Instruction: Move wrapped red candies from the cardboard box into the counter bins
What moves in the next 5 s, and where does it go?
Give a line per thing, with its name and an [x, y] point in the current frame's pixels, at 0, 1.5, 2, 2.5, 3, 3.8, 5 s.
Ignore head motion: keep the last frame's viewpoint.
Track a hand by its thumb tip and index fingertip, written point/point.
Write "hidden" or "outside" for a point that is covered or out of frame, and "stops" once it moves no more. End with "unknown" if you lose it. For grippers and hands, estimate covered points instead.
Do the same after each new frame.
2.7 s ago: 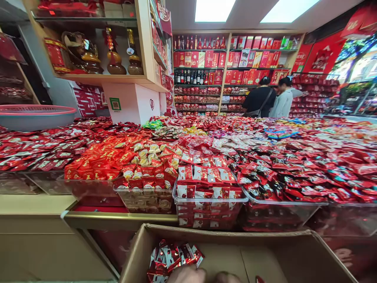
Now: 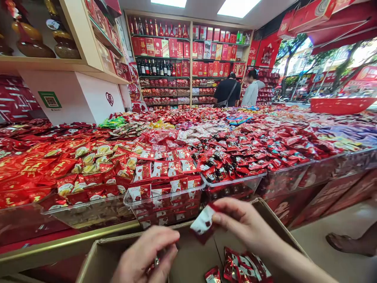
red and white wrapped candy: [204, 222] [186, 159] [192, 168] [193, 176] stops
red and white wrapped candy: hidden hidden hidden hidden hidden [206, 258] [195, 260]
left hand: [175, 248]/[180, 237] [192, 175]/[191, 168] [191, 175]/[191, 175] [182, 182]/[184, 182] [185, 185]/[187, 182] [188, 253]/[195, 256] [191, 276]/[193, 239]
right hand: [214, 216]/[209, 215] [198, 169]/[189, 168] [201, 168]/[194, 168] [212, 178]/[208, 179] [217, 203]/[213, 203] [211, 262]/[209, 262] [204, 277]/[204, 262]

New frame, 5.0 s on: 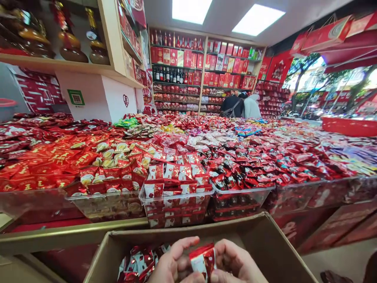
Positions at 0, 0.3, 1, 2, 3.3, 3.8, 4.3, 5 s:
red and white wrapped candy: [203, 262] [195, 229] [197, 244] [193, 141] hidden [178, 155] [179, 158] [180, 154]
left hand: [201, 275]/[201, 242] [188, 264]/[194, 235] [195, 253]/[195, 277] unknown
right hand: [212, 280]/[211, 266] [207, 233]/[204, 225] [206, 228]/[208, 237] [200, 138]/[201, 136] [178, 149]/[177, 151] [179, 157]/[177, 153] [181, 161]/[181, 160] [181, 158]/[182, 158]

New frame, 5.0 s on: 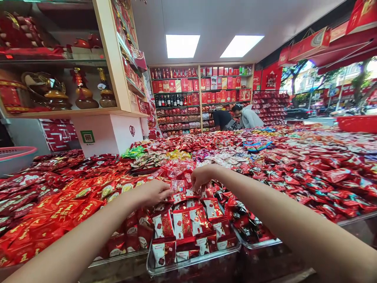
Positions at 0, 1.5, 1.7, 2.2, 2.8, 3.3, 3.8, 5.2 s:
left hand: [172, 193]/[169, 200] [156, 189]/[155, 185] [153, 189]/[154, 183] [141, 171]/[146, 166] [149, 174]/[152, 175] [165, 185]/[165, 188] [164, 186]/[162, 188] outside

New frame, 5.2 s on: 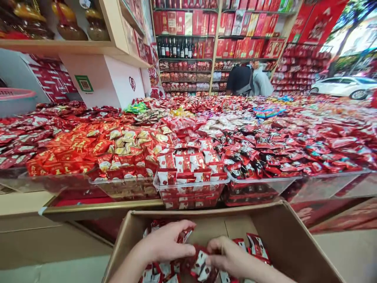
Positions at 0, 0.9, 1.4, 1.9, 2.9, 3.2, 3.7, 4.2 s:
red and white wrapped candy: [201, 266] [210, 228] [191, 161] [179, 119] [167, 136] [166, 138] hidden hidden
red and white wrapped candy: [185, 235] [193, 216] hidden hidden hidden hidden hidden [119, 136]
left hand: [195, 247]/[199, 227] [207, 223]/[202, 213] unknown
right hand: [207, 266]/[210, 269] [217, 226]/[216, 223] unknown

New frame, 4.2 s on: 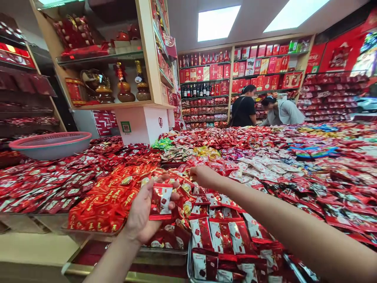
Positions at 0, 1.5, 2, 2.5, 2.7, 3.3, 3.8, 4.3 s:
red and white wrapped candy: [161, 201] hidden [276, 187] [244, 186] [243, 185] [246, 190] stops

